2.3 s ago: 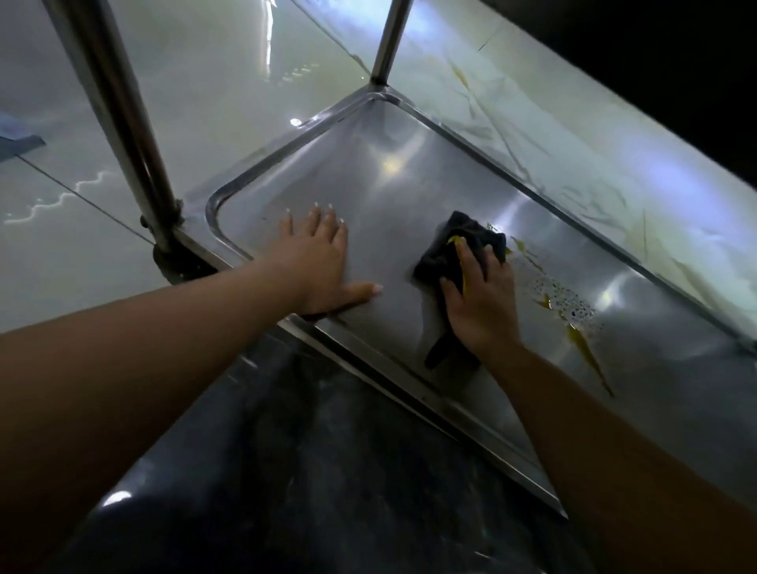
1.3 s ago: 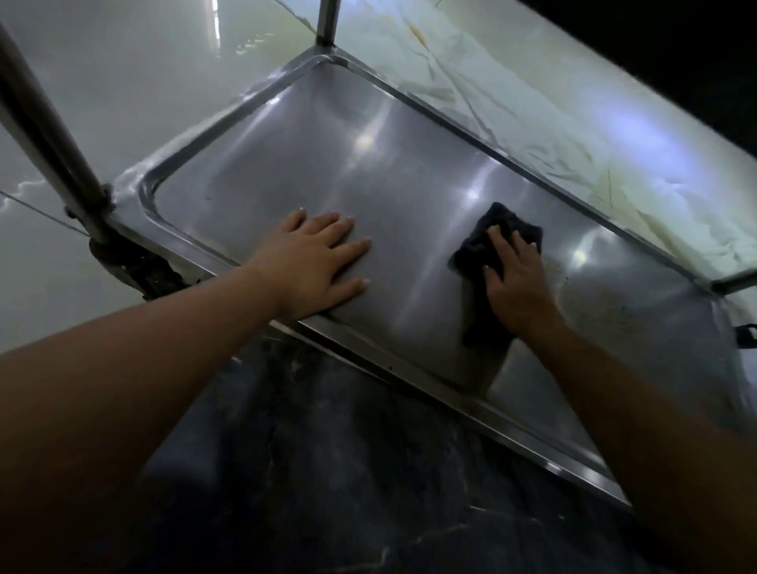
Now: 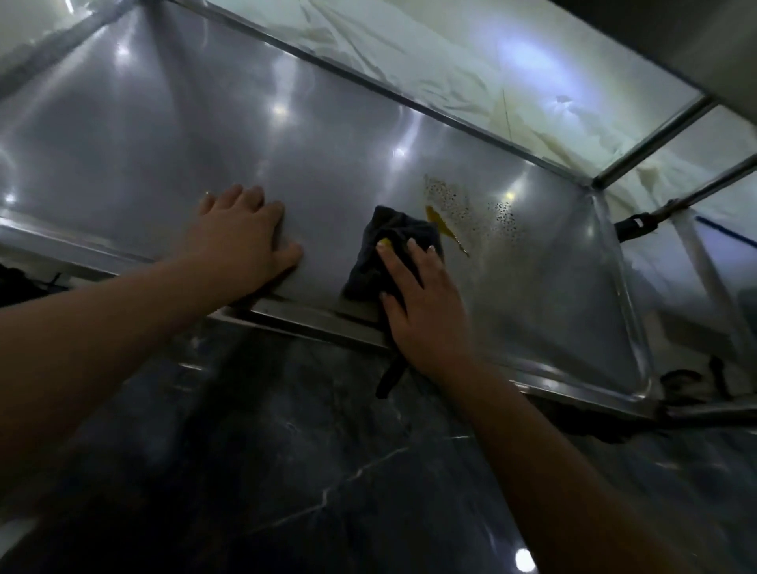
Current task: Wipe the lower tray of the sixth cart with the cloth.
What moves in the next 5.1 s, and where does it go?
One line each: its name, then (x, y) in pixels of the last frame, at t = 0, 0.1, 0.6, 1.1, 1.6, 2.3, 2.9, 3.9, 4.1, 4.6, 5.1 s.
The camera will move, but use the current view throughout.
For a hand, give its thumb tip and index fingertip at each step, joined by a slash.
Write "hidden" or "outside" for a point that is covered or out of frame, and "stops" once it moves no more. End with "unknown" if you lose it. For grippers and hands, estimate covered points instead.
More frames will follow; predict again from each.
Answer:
yellow and dark gray cloth: (388, 252) (389, 252) (392, 177) (439, 247) (423, 208) (530, 248) (457, 242) (446, 256) (555, 299) (358, 251) (333, 187)
left hand: (300, 242)/(277, 213) (329, 248)/(305, 223) (329, 247)/(314, 218) (343, 242)/(317, 221) (357, 244)/(327, 216) (355, 243)/(330, 218) (348, 255)/(321, 227) (348, 258)/(322, 226) (348, 263)/(324, 224) (279, 246)/(279, 211) (145, 222)/(144, 196)
right hand: (382, 287)/(386, 238) (380, 288)/(386, 237) (380, 193)/(387, 156) (428, 282)/(437, 237) (415, 228)/(419, 189) (518, 258)/(537, 228) (461, 271)/(459, 230) (454, 295)/(454, 250) (554, 327)/(567, 288) (359, 299)/(355, 241) (327, 221)/(338, 175)

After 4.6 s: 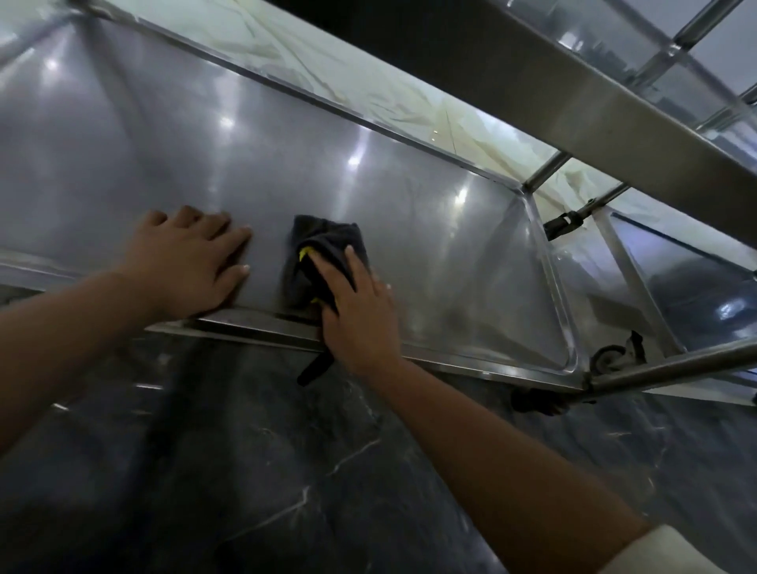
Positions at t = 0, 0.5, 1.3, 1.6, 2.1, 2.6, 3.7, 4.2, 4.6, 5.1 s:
yellow and dark gray cloth: (322, 260) (294, 202) outside (36, 204) (44, 232) (356, 291) (497, 304) (481, 291) (441, 271) (276, 210)
left hand: (247, 260)/(244, 227) (111, 244)/(106, 217) outside outside outside (184, 258)/(168, 206) (350, 296)/(342, 256) (336, 289)/(330, 256) (205, 238)/(193, 213) (117, 216)/(109, 194)
right hand: (326, 304)/(319, 251) (290, 234)/(299, 191) outside (88, 238)/(36, 201) (61, 273)/(44, 238) (354, 327)/(360, 295) (484, 313)/(502, 292) (475, 311)/(487, 281) (429, 284)/(450, 258) (277, 238)/(280, 197)

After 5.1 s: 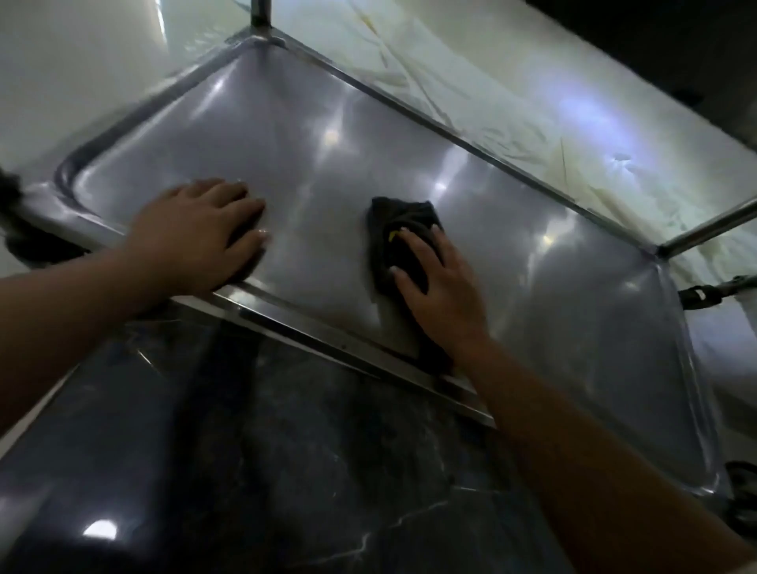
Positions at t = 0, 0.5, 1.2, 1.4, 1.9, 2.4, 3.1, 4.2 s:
yellow and dark gray cloth: (401, 240) (320, 181) (434, 175) (361, 155) (382, 248) (228, 146) (198, 128) (487, 322)
left hand: (268, 229)/(259, 204) (258, 225)/(248, 186) (257, 227)/(245, 179) (257, 226)/(242, 179) (193, 232)/(178, 185) (175, 222)/(135, 158) (213, 250)/(149, 168) (430, 324)/(412, 270)
right hand: (396, 268)/(406, 228) (290, 210)/(309, 166) (422, 164)/(433, 142) (341, 173)/(351, 135) (386, 287)/(388, 240) (223, 181)/(200, 139) (175, 155)/(179, 123) (493, 361)/(487, 322)

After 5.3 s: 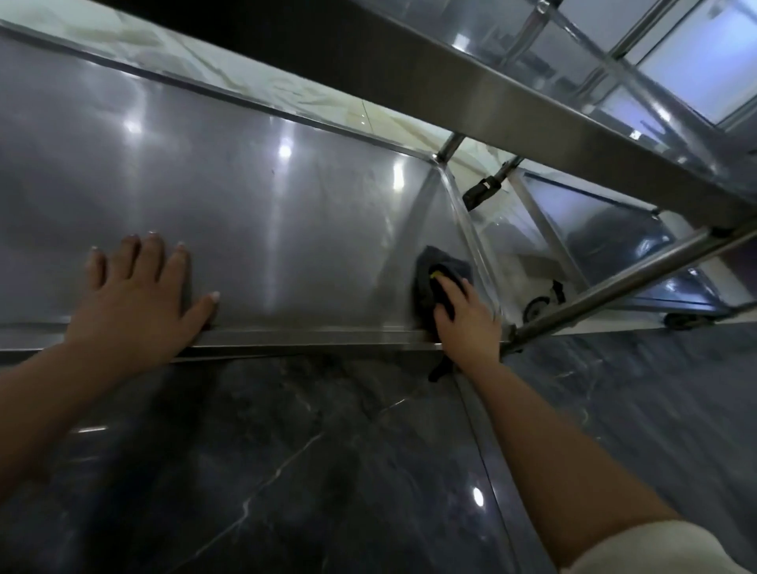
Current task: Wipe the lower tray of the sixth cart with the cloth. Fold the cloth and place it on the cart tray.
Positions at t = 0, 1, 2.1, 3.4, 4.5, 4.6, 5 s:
yellow and dark gray cloth: (441, 288) (169, 260) hidden hidden hidden hidden hidden
left hand: (215, 293)/(178, 257) (84, 327)/(76, 284) unknown
right hand: (439, 305)/(442, 274) (178, 302)/(158, 262) unknown

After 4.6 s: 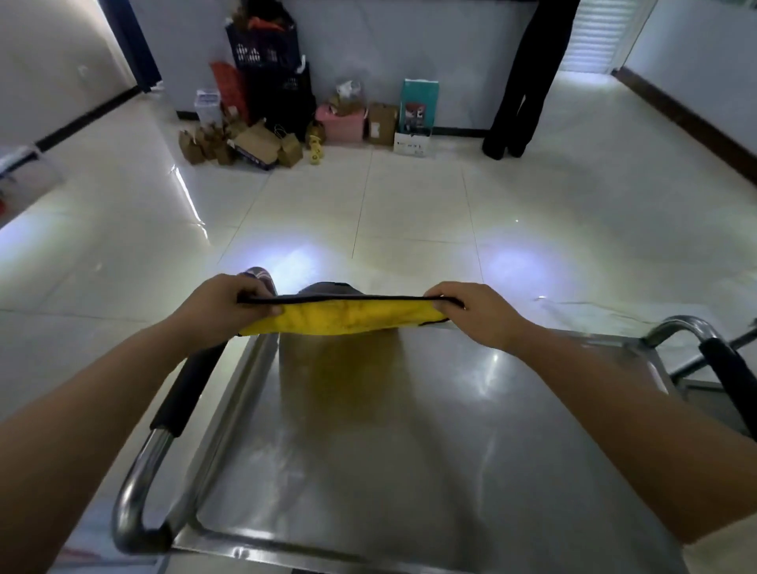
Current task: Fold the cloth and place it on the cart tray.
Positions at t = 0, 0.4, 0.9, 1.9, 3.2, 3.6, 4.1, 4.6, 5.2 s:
yellow and dark gray cloth: (343, 312) (352, 411) (346, 382) (358, 402) (401, 410) (402, 422) (393, 417) (383, 456) (235, 341)
left hand: (279, 310)/(273, 311) (293, 455)/(292, 456) (280, 361)/(285, 355) (295, 423)/(297, 415) (357, 454)/(374, 417) (379, 431)/(366, 446) (359, 395)/(347, 407) (355, 439)/(349, 443) (195, 315)/(203, 318)
right hand: (438, 299)/(422, 300) (428, 418)/(416, 414) (396, 329)/(392, 328) (395, 431)/(409, 389) (423, 456)/(426, 408) (432, 461)/(435, 450) (414, 399)/(432, 389) (401, 449)/(409, 431) (261, 332)/(271, 328)

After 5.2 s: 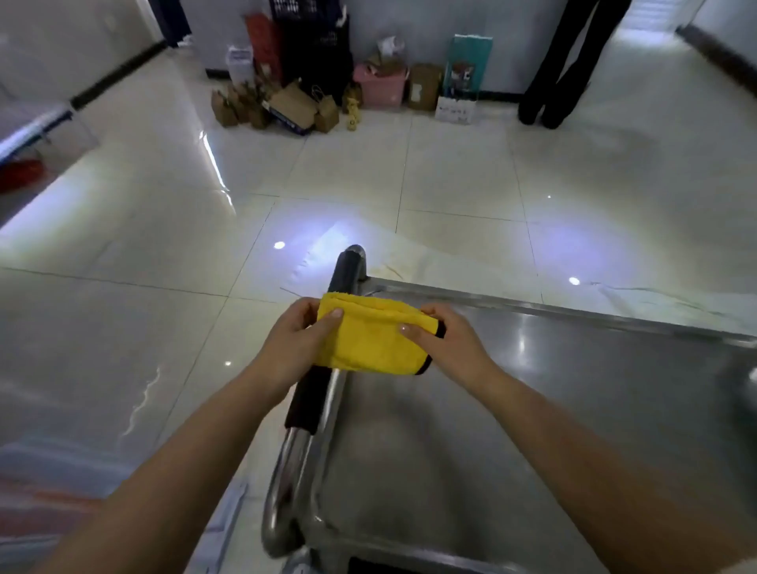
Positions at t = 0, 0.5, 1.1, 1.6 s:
yellow and dark gray cloth: (374, 335) (333, 298) (319, 293) (313, 289)
left hand: (336, 304)/(337, 307) (307, 282)/(307, 286) (310, 269)/(318, 245) (314, 234)/(331, 215)
right hand: (399, 325)/(408, 320) (324, 320)/(347, 286) (317, 294)/(340, 267) (320, 280)/(351, 261)

